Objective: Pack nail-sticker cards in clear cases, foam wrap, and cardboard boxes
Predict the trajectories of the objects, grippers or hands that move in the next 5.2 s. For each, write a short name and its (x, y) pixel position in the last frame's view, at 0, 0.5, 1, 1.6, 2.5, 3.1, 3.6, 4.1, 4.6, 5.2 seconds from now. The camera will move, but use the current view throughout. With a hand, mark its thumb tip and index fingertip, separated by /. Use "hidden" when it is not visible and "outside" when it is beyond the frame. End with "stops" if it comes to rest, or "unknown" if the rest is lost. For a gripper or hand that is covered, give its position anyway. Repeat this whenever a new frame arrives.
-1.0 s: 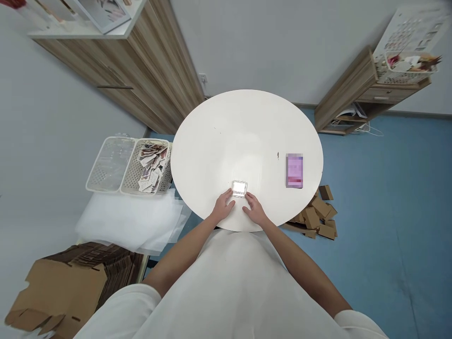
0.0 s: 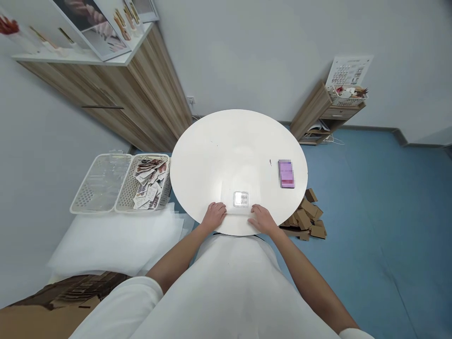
left hand: (224, 213)/(226, 214) (224, 200)/(224, 203) (223, 195)/(223, 196) (235, 206)/(239, 199) (237, 207)/(237, 208) (229, 197)/(225, 201) (224, 199)/(219, 202) (233, 210)/(235, 195) (234, 213)/(236, 204) (228, 197)/(225, 200)
right hand: (252, 218)/(252, 213) (260, 201)/(260, 207) (257, 199)/(256, 202) (246, 207)/(244, 201) (246, 208)/(245, 206) (251, 197)/(249, 199) (254, 197)/(252, 196) (243, 209)/(242, 200) (243, 214)/(242, 206) (244, 196)/(244, 196)

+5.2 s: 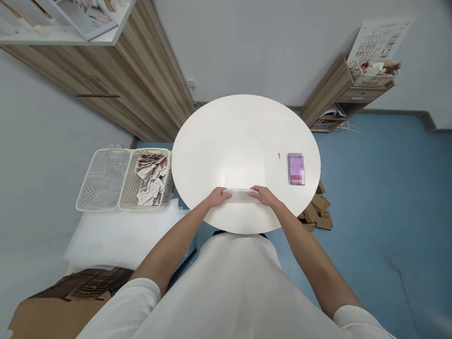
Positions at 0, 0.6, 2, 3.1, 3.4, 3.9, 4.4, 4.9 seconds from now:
white foam wrap sheet: (241, 190) (242, 189) (241, 189) (245, 192) (242, 194) (241, 196) (232, 198) (239, 192)
left hand: (233, 195)/(230, 198) (231, 193)/(224, 184) (229, 191)/(222, 196) (244, 217)/(247, 200) (245, 221)/(249, 203) (239, 218)/(241, 202) unknown
right hand: (250, 194)/(249, 194) (259, 195)/(260, 185) (257, 189)/(255, 188) (260, 196)/(261, 196) (256, 201)/(255, 200) (251, 210)/(249, 197) (243, 211)/(240, 199) (241, 208)/(240, 198)

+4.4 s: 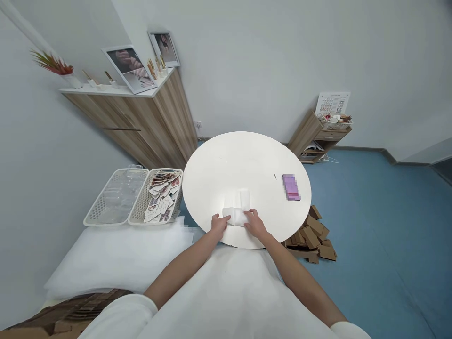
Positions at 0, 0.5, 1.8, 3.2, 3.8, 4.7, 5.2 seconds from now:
white foam wrap sheet: (237, 213) (243, 207) (242, 206) (241, 217) (244, 216) (224, 206) (201, 190)
right hand: (248, 226)/(244, 214) (245, 223)/(244, 213) (251, 220)/(245, 214) (244, 214)/(242, 212) (256, 224)/(258, 215) (229, 217)/(230, 206) (201, 196)/(205, 189)

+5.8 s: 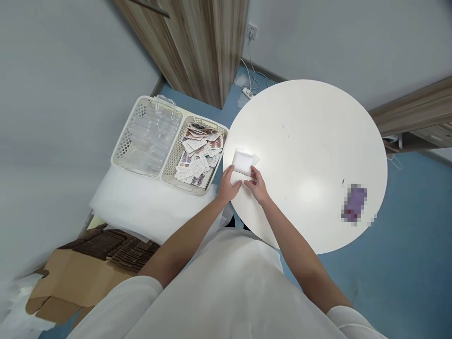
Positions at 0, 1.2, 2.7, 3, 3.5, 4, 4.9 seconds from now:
brown cardboard mailer box: (76, 285) (76, 285) (91, 289) (88, 291) (97, 301) (144, 273) (295, 217)
left hand: (240, 182)/(233, 165) (227, 251)/(219, 234) (125, 313)/(136, 304) (118, 325)/(131, 311) (128, 337)/(135, 322) (166, 311)/(134, 304) (264, 229)/(266, 220)
right hand: (245, 181)/(251, 167) (237, 231)/(234, 224) (117, 302)/(116, 287) (138, 323)/(141, 310) (115, 305)/(131, 266) (176, 278)/(177, 258) (332, 234)/(329, 227)

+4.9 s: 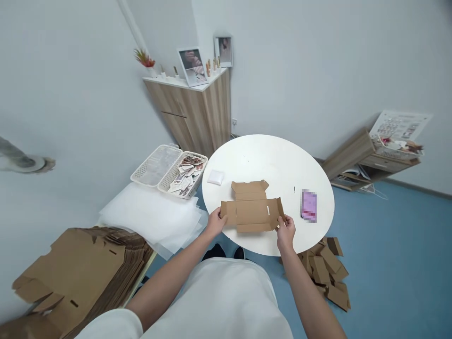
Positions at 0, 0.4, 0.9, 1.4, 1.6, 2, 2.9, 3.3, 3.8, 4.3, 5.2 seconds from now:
brown cardboard mailer box: (251, 208) (253, 202) (252, 197) (255, 195) (257, 194) (257, 192) (245, 205) stops
left hand: (226, 217)/(228, 211) (231, 206)/(230, 200) (233, 212)/(232, 200) (238, 222)/(244, 211) (238, 219)/(246, 207) (242, 217)/(248, 196) (226, 220)/(218, 199) (226, 213)/(227, 206) (231, 212)/(230, 207) (229, 209)/(229, 207) (231, 224)/(235, 199)
right hand: (280, 218)/(281, 216) (278, 225)/(276, 224) (277, 225)/(287, 222) (276, 195)/(280, 194) (275, 194)/(277, 194) (274, 198)/(270, 197) (250, 231)/(255, 208) (244, 230)/(254, 205) unknown

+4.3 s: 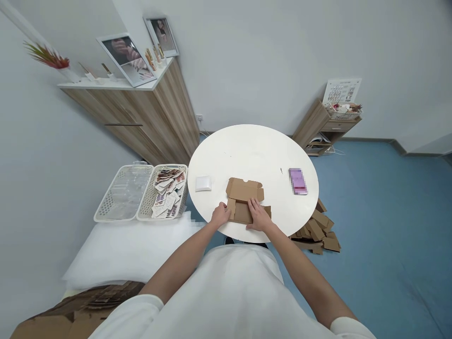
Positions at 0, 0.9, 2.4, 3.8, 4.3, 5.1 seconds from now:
brown cardboard mailer box: (244, 202) (243, 203) (246, 204) (250, 189) (253, 185) (252, 183)
left hand: (228, 211)/(226, 209) (235, 226)/(230, 199) (242, 229)/(233, 203) (251, 213)/(236, 196) (224, 203)/(213, 196) (201, 187)/(198, 184)
right hand: (246, 229)/(248, 201) (248, 230)/(247, 202) (262, 219)/(262, 216) (266, 204)/(268, 197) (260, 197)/(263, 187) (207, 189)/(210, 183)

